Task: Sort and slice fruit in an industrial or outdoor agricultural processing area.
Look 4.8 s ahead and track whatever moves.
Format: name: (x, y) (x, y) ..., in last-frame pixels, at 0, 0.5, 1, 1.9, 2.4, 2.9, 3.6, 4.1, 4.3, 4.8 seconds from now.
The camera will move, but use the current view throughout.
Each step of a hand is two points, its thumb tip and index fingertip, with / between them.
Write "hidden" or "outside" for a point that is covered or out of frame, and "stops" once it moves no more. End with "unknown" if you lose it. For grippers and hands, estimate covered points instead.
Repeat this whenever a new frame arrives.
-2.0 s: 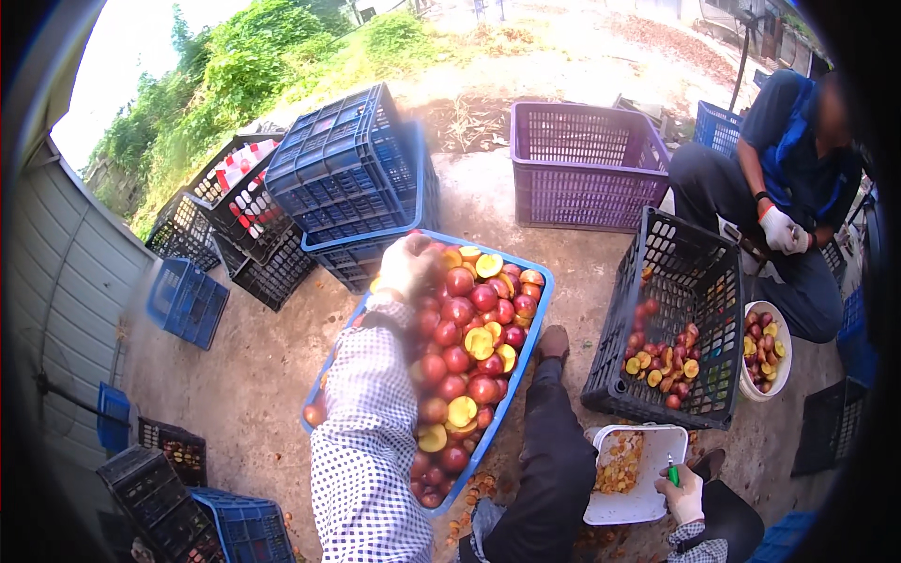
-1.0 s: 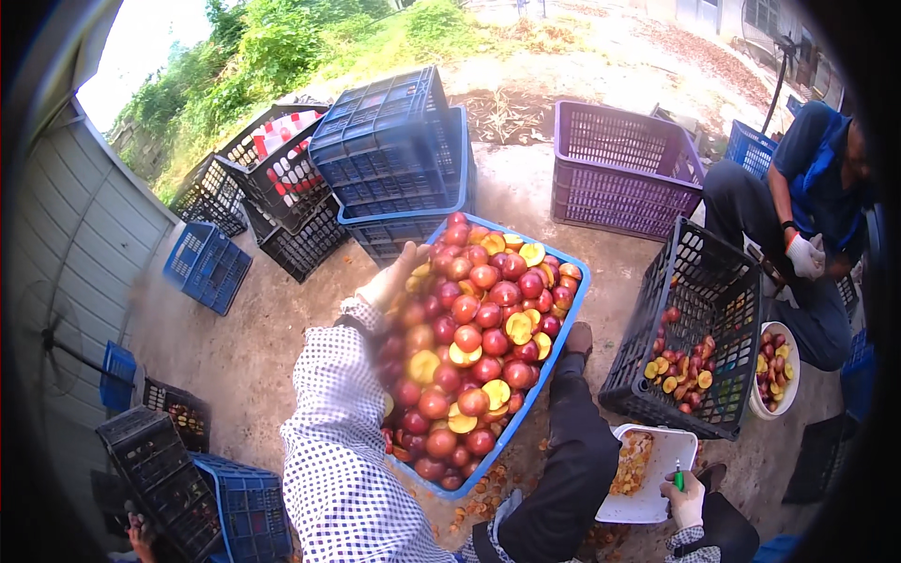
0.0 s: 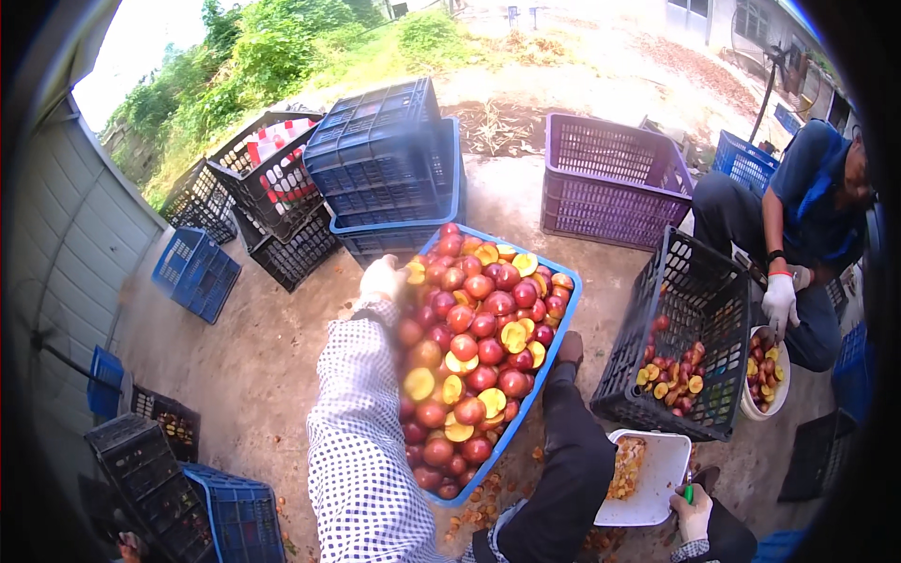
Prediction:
green-handled pitting tool: (688, 493) (684, 492) (684, 496) (677, 495) (709, 498) (700, 502) (690, 525) (690, 528) (689, 530) (748, 505)
red plum half: (414, 270) (422, 296) hidden hidden hidden hidden hidden hidden hidden hidden
red plum half: hidden hidden hidden hidden (397, 542) (397, 542) (383, 522) hidden hidden hidden
left hand: (411, 270)/(399, 264) (423, 295)/(425, 286) (464, 323)/(451, 290) (495, 370)/(473, 329) (343, 421)/(338, 402) (395, 555)/(385, 556) (395, 516)/(384, 515) (465, 406)/(450, 387) (466, 394)/(457, 378) (654, 370)/(660, 350)
right hand: (678, 501)/(682, 496) (670, 499)/(674, 493) (672, 504)/(677, 496) (666, 503)/(668, 496) (694, 502)/(695, 496) (687, 504)/(688, 498) (676, 527)/(677, 524) (676, 531)/(679, 523) (677, 533)/(679, 525) (737, 511)/(739, 498)

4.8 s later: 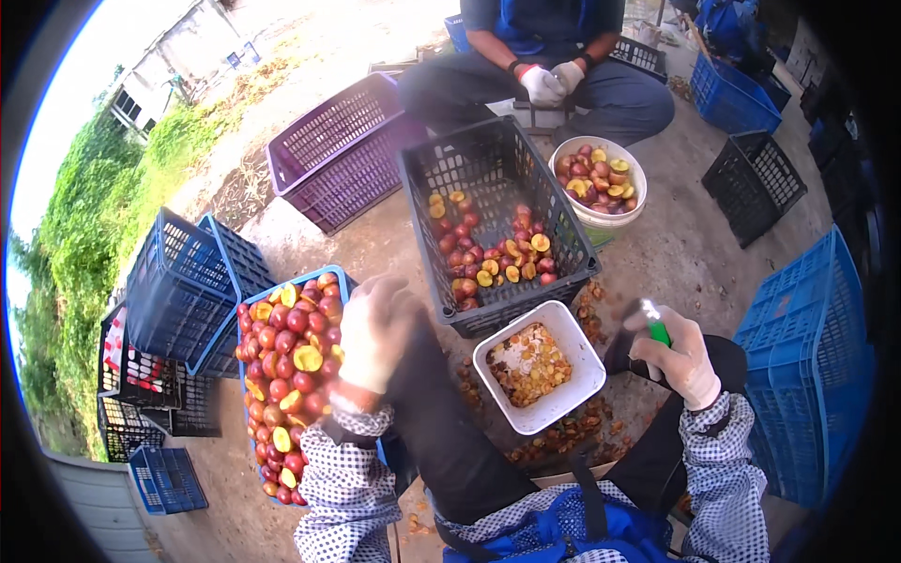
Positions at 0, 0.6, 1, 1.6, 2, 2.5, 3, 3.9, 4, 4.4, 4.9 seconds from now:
green-handled pitting tool: (657, 329) (688, 298) (678, 307) (642, 271) (604, 279) (579, 300) (565, 310) (587, 348) (565, 367) (568, 356) (572, 352)
red plum half: hidden hidden hidden (582, 225) (565, 265) (558, 286) (547, 299) (559, 299) (531, 292) (443, 305) hidden
left hand: (412, 304)/(403, 284) (475, 322)/(471, 319) (488, 322)/(486, 304) (577, 193)/(597, 208) (538, 227)/(582, 245) (530, 248)/(572, 267) (520, 263)/(556, 284) (547, 266)/(568, 293) (518, 254)/(543, 278) (460, 300)/(443, 288) (286, 413)/(259, 413)
right hand: (645, 347)/(638, 330) (670, 311)/(664, 294) (663, 321)/(661, 305) (649, 277)/(627, 263) (602, 292)/(605, 272) (572, 312)/(591, 310) (556, 321)/(574, 313) (569, 339)/(569, 365) (573, 369)/(579, 366) (565, 368)/(574, 358) (572, 365)/(583, 355)

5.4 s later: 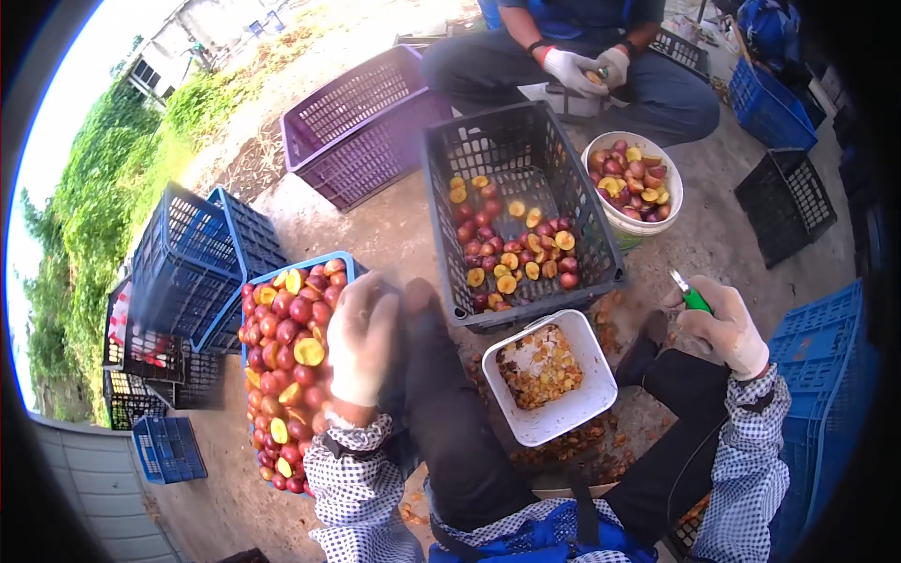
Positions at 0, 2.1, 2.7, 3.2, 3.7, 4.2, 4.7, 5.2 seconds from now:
green-handled pitting tool: (694, 298) (622, 307) (591, 327) (601, 337) (613, 374) (624, 349) (599, 349) (635, 343)
red plum half: hidden (598, 293) (577, 311) (583, 325) (589, 344) (570, 293) (603, 320) (596, 320)
left hand: (390, 307)/(379, 282) (571, 246)/(614, 270) (564, 265)/(585, 303) (610, 310)/(606, 308) (596, 321)/(600, 312) (547, 249)/(588, 279) (600, 297)/(601, 318) (590, 273)/(609, 316)
right hand: (689, 321)/(677, 308) (619, 323)/(635, 308) (597, 341)/(607, 330) (595, 350)/(592, 354) (614, 347)/(605, 385) (601, 372)/(605, 354) (597, 358)/(610, 343) (622, 349)/(633, 326)

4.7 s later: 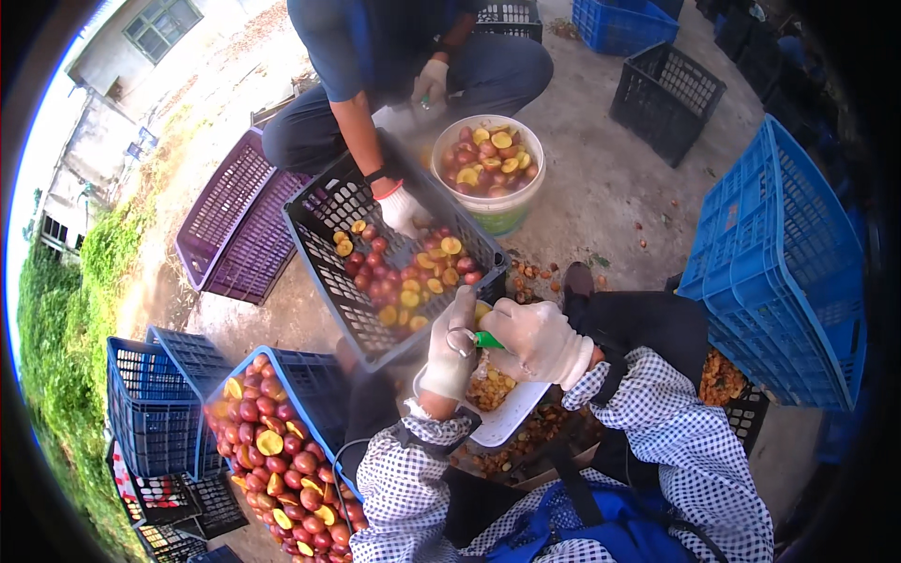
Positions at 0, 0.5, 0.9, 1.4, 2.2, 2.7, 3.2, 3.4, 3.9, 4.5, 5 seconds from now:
green-handled pitting tool: (486, 341) (510, 322) (509, 324) (545, 274) (543, 293) (622, 250) (609, 280) (595, 273) (552, 276) (479, 257) (487, 312)
red plum half: (480, 312) (469, 318) (490, 311) (361, 346) hidden hidden hidden hidden hidden hidden hidden
red plum half: hidden hidden hidden hidden hidden hidden hidden hidden (425, 233) (418, 295) (449, 307)
left hand: (457, 298)/(485, 309) (439, 282)/(485, 306) (462, 278)/(495, 307) (362, 345)/(366, 325) (248, 512)/(241, 507) (400, 314)/(395, 302) (436, 341)/(432, 328) (429, 339)/(420, 331) (418, 220)/(436, 220) (380, 271)/(428, 261) (405, 282)/(458, 279)
right hand: (490, 349)/(491, 332) (500, 334)/(499, 309) (502, 347)/(503, 332) (535, 284)/(533, 287) (539, 300)/(540, 302) (620, 247)/(604, 262) (601, 296)/(587, 294) (586, 290)/(569, 290) (551, 282)/(529, 274) (481, 271)/(468, 270) (486, 329)/(494, 305)

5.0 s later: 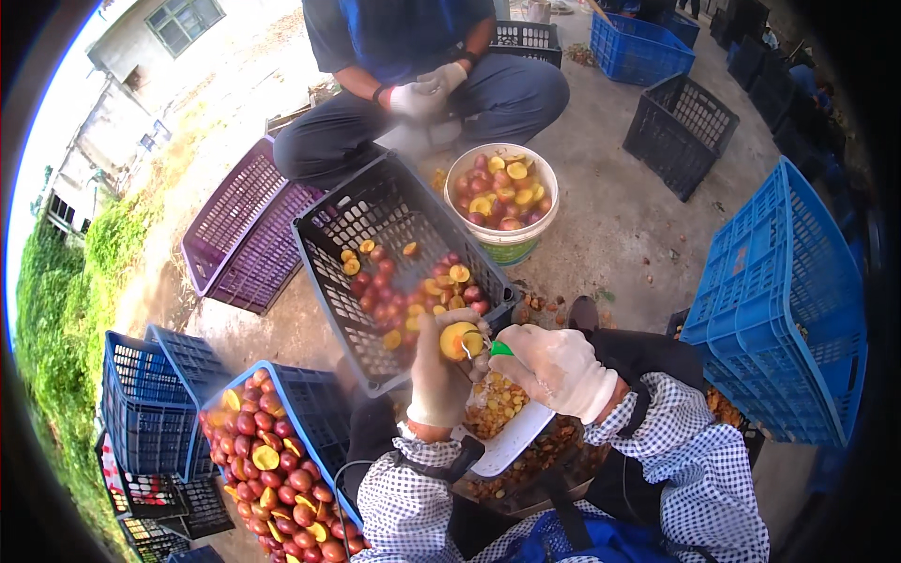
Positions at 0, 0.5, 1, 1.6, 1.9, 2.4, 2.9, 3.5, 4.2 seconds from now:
green-handled pitting tool: (498, 349) (485, 361) (484, 362) (494, 358) (503, 362) (517, 394) (525, 374) (526, 369) (536, 366)
red plum half: (460, 341) (462, 350) (466, 356) (477, 349) (485, 355) (478, 363) (429, 321) (368, 538) (373, 550)
left hand: (418, 313)/(471, 313) (429, 319)/(471, 327) (440, 319)/(473, 344) (469, 331)/(485, 336) (474, 329)/(489, 337) (451, 329)/(480, 338) (386, 309)/(428, 291) (382, 525)/(357, 524) (390, 541)/(341, 556)
right hand: (497, 365)/(506, 341) (485, 375)/(501, 356) (484, 376)/(497, 358) (497, 373)/(512, 357) (507, 376)/(518, 365) (508, 367)/(506, 413) (528, 393)/(534, 376) (525, 381)/(530, 371) (536, 376)/(537, 365)

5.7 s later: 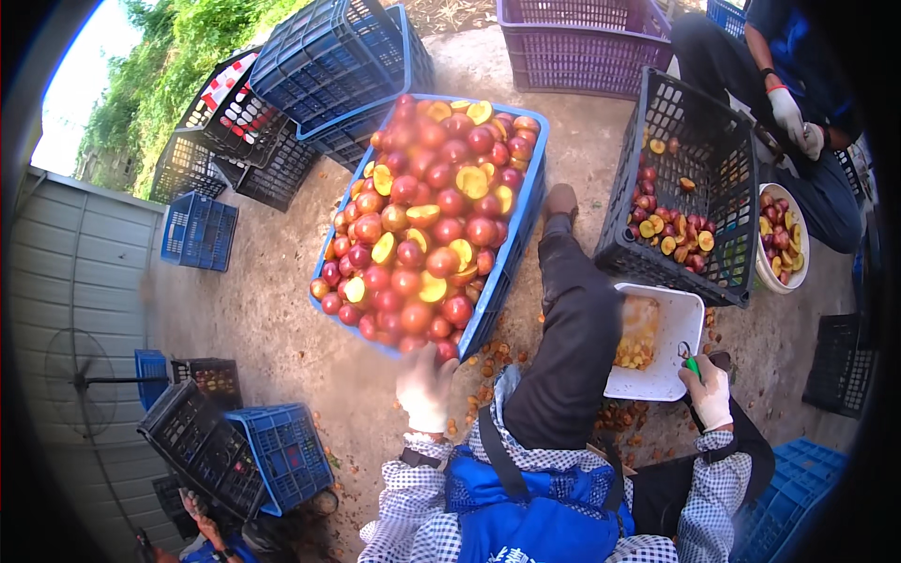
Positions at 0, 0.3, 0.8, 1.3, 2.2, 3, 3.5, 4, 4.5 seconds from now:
green-handled pitting tool: (691, 366) (684, 366) (679, 367) (659, 362) (654, 346) (789, 354) (803, 384) (794, 392) (776, 388)
left hand: (452, 364)/(432, 346) (458, 359)/(438, 343) (466, 358)/(441, 340) (441, 351)/(425, 333) (481, 343)/(473, 305) (624, 194)/(625, 159) (644, 229)/(643, 217) (613, 227)/(614, 219) (596, 263)/(592, 248)
right hand: (685, 373)/(691, 363) (679, 375)/(688, 369) (673, 375)/(681, 368) (652, 368)/(657, 369) (648, 357)/(656, 346) (778, 367)/(776, 358) (805, 382)/(792, 367) (787, 394)/(781, 381) (774, 384)/(763, 372)

